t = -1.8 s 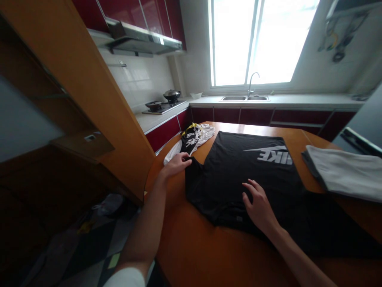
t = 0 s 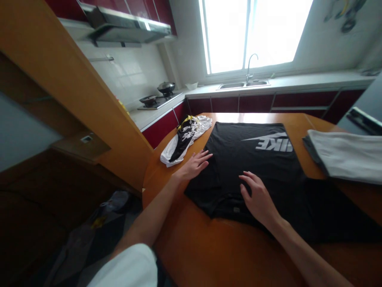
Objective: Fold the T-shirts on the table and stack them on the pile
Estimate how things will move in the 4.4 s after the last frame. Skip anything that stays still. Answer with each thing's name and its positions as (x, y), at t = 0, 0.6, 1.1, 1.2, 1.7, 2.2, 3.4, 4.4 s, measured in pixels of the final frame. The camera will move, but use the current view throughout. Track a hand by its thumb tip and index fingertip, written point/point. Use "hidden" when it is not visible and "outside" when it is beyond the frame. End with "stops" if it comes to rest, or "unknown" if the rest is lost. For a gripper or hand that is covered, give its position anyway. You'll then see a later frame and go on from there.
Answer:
black Nike T-shirt: (252, 167) (254, 164) (254, 164) (254, 164) (254, 164) (239, 163) (241, 162) (242, 163)
left hand: (209, 163)/(213, 155) (217, 164)/(219, 156) (219, 164)/(219, 155) (222, 168)/(222, 158) (222, 168)/(221, 159) (222, 167)/(223, 159) (225, 168)/(227, 161) (224, 167)/(228, 164)
right hand: (242, 185)/(238, 177) (242, 184)/(238, 176) (243, 183)/(238, 175) (244, 183)/(238, 176) (258, 172)/(255, 165) (368, 211)/outside (312, 157)/(301, 154) (283, 169)/(289, 159)

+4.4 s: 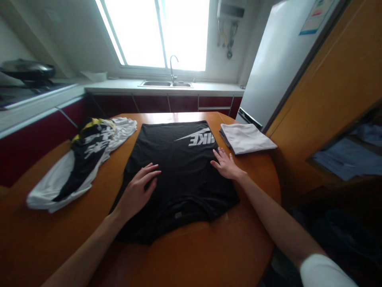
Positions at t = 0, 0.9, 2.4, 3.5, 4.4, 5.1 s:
left hand: (157, 179)/(162, 173) (138, 171)/(145, 166) (124, 173)/(133, 168) (109, 174)/(122, 167) (127, 173)/(135, 169) (154, 181)/(157, 169)
right hand: (211, 160)/(214, 150) (229, 158)/(225, 150) (214, 166)/(206, 159) (215, 163)/(211, 156) (207, 173)/(203, 161) (208, 170)/(205, 159)

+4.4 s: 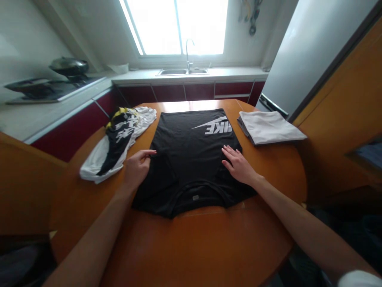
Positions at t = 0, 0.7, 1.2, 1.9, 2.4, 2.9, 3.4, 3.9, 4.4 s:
black Nike T-shirt: (194, 154) (194, 154) (194, 154) (196, 158) (196, 160) (194, 160) (195, 160) (196, 160) (199, 186)
left hand: (150, 156)/(156, 153) (172, 164)/(175, 154) (180, 178)/(182, 177) (151, 221)/(156, 217) (143, 213)/(150, 213) (130, 210)/(153, 199) (132, 208)/(142, 206) (132, 212)/(143, 208) (118, 248)/(128, 251)
right hand: (223, 160)/(219, 149) (224, 157)/(221, 147) (230, 153)/(225, 148) (250, 199)/(242, 195) (249, 199)/(237, 196) (255, 197)/(241, 191) (258, 194)/(244, 191) (256, 193)/(249, 193) (276, 218)/(272, 226)

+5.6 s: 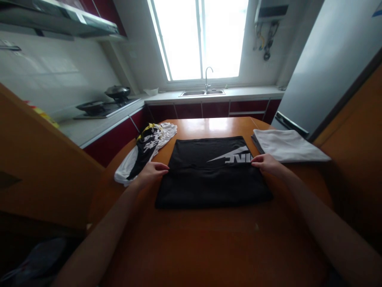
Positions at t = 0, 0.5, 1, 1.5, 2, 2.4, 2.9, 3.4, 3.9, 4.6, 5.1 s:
left hand: (170, 172)/(169, 170) (172, 171)/(171, 170) (187, 176)/(190, 167) (193, 187)/(195, 174) (159, 161)/(163, 155) (181, 173)/(186, 167) (189, 183)/(191, 171) (187, 179)/(190, 169) (159, 201)/(169, 197) (155, 210)/(165, 208) (154, 209)/(161, 209)
right hand: (251, 165)/(251, 164) (250, 164)/(248, 164) (245, 165)/(242, 157) (235, 178)/(237, 167) (250, 161)/(250, 150) (272, 154)/(267, 143) (236, 175)/(238, 164) (241, 167)/(241, 159) (266, 189)/(262, 186) (275, 202)/(264, 199) (275, 200)/(267, 199)

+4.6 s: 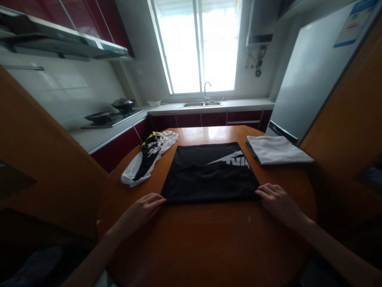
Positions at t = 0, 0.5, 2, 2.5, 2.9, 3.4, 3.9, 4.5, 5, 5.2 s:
black Nike T-shirt: (210, 171) (210, 171) (212, 198) (210, 196) (211, 196) (211, 196) (213, 197) (211, 183) (205, 157) (208, 169)
left hand: (159, 205)/(167, 204) (158, 204)/(164, 204) (169, 179)/(169, 179) (185, 186)/(185, 175) (185, 187)/(184, 176) (176, 178)/(175, 171) (174, 179)/(171, 180) (165, 168)/(164, 167) (146, 153)/(145, 147) (147, 152)/(148, 148)
right hand: (265, 197)/(256, 195) (264, 194)/(258, 195) (245, 167)/(243, 167) (234, 172)/(233, 163) (234, 178)/(235, 168) (238, 172)/(237, 164) (244, 169)/(244, 170) (248, 157)/(248, 156) (259, 143)/(260, 139) (260, 139)/(259, 139)

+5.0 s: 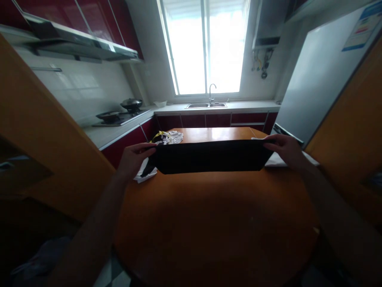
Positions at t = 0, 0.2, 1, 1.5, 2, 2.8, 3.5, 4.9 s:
black Nike T-shirt: (210, 156) (212, 168) (212, 176) stops
left hand: (156, 150)/(154, 145) (156, 149)/(157, 145) (184, 158)/(183, 154) (212, 169)/(209, 161) unknown
right hand: (263, 144)/(264, 141) (265, 140)/(263, 140) (238, 154)/(239, 152) (216, 167)/(219, 160) (231, 161)/(235, 155) (232, 163)/(238, 158) (233, 158)/(238, 150) (205, 174)/(204, 169)

